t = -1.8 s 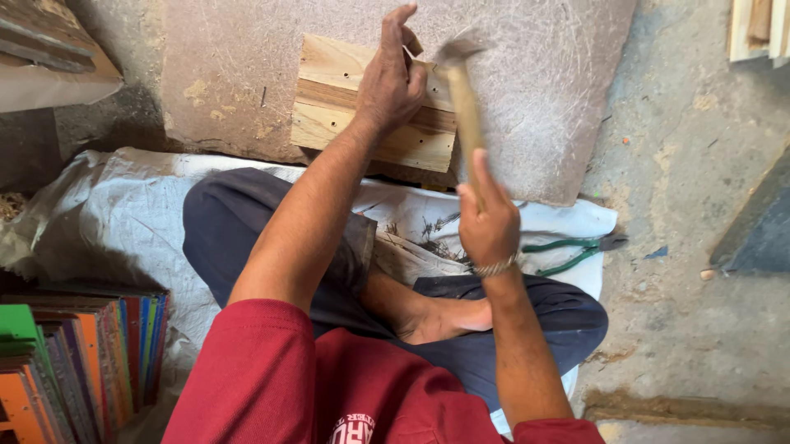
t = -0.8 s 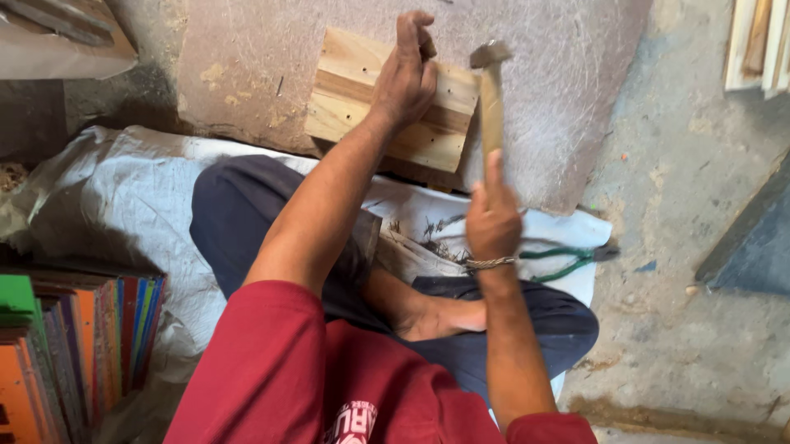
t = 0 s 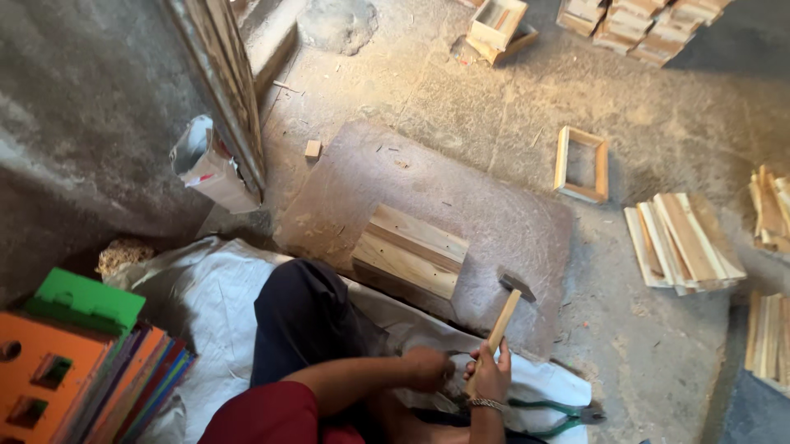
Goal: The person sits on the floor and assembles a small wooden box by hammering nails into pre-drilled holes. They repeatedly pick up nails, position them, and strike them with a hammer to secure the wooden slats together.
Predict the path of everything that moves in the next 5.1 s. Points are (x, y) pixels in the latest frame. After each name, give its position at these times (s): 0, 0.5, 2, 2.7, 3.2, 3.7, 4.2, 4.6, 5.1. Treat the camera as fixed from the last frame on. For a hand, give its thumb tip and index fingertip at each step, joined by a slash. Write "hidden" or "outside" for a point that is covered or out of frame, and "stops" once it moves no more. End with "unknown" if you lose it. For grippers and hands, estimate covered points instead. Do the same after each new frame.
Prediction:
hammer with wooden handle: (504, 321) (512, 326) (522, 306) (522, 306) (529, 322) (480, 280) (427, 239) (428, 230) (427, 218)
left hand: (444, 386)/(447, 381) (458, 392)/(456, 388) (405, 232)/(403, 226) (410, 225)/(411, 219) (409, 227)/(411, 224) (411, 233)/(410, 220) (410, 233)/(394, 200) (400, 232)/(386, 200) (391, 230)/(385, 209)
right hand: (486, 345)/(495, 337) (491, 341)/(506, 335) (417, 233)/(421, 226) (422, 245)/(428, 223) (505, 343)/(527, 343) (464, 325)/(492, 302) (429, 283)/(441, 252) (430, 278)/(439, 243) (427, 269)/(434, 240)

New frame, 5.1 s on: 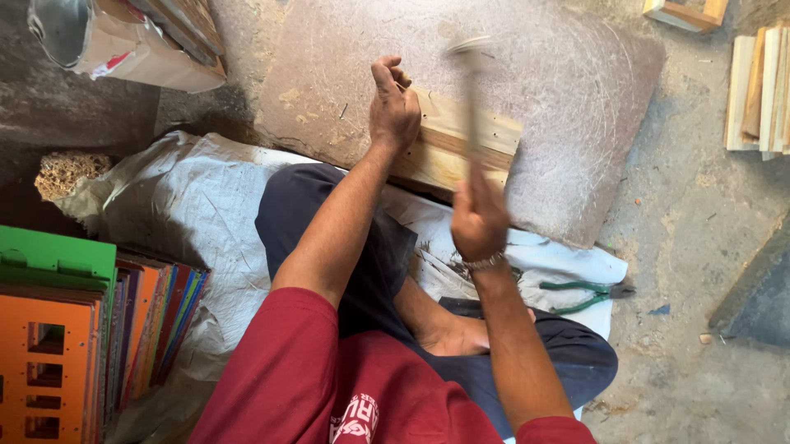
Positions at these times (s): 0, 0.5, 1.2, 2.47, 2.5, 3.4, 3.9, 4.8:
hammer with wooden handle: (473, 111) (492, 116) (525, 237) (519, 247) (521, 245) (547, 199) (547, 195) (435, 205)
wooden box with slatted bottom: (453, 144) (453, 144) (453, 144) (485, 135) (486, 134) (479, 141) (480, 136) (482, 130)
left hand: (403, 95)/(394, 60) (399, 95)/(392, 67) (415, 117)/(407, 46) (445, 146)/(440, 119) (446, 147)/(442, 118) (441, 138)/(445, 118) (443, 134)/(444, 117) (427, 156)/(423, 116)
right hand: (459, 179)/(477, 145) (473, 184)/(495, 153) (492, 262)/(527, 247) (487, 272)/(522, 253) (488, 273)/(524, 252) (514, 242)/(554, 210) (519, 243)/(556, 211) (447, 265)/(467, 218)

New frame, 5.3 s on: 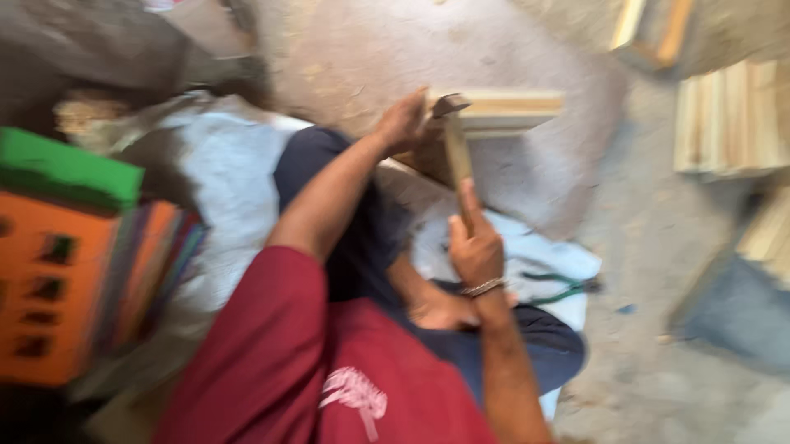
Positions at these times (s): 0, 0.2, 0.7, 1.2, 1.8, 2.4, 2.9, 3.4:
hammer with wooden handle: (458, 154) (455, 160) (497, 229) (494, 229) (497, 231) (510, 222) (524, 210) (520, 220)
wooden box with slatted bottom: (494, 113) (487, 112) (465, 93) (460, 94) (482, 89) (464, 155) (495, 128) hidden
left hand: (437, 132)/(429, 91) (436, 132)/(425, 85) (446, 127)/(439, 105) (442, 118)/(438, 107) (464, 117)/(452, 80) (413, 190)/(428, 181) (447, 179)/(456, 177) outside
right hand: (448, 215)/(465, 177) (445, 221)/(468, 182) (475, 252)/(504, 233) (473, 248)/(499, 232) (473, 252)/(499, 237) (487, 236)/(512, 222) (500, 224)/(522, 212) (500, 232)/(519, 224)

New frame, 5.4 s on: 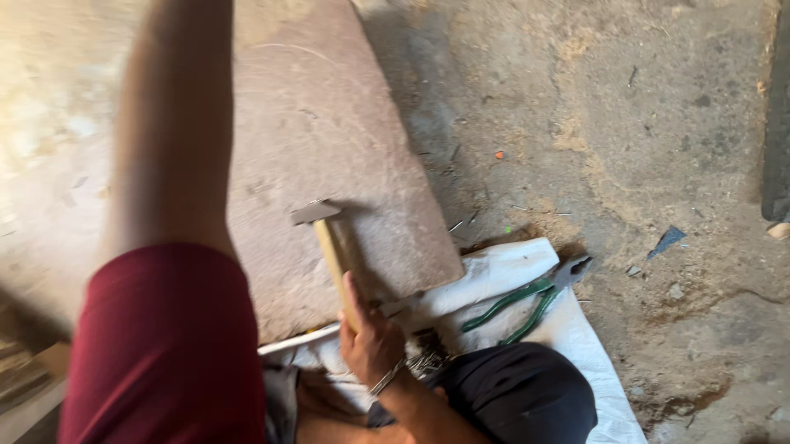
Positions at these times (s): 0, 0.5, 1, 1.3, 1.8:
hammer with wooden handle: (336, 265) (329, 279) (347, 277) (344, 277) (342, 280)
open rectangular wooden frame: hidden (75, 238) (124, 312) (197, 299) (199, 283)
right hand: (341, 318)/(352, 273) (325, 320)/(347, 274) (329, 316)/(362, 270) (328, 316)/(358, 271) (324, 320)/(357, 274)

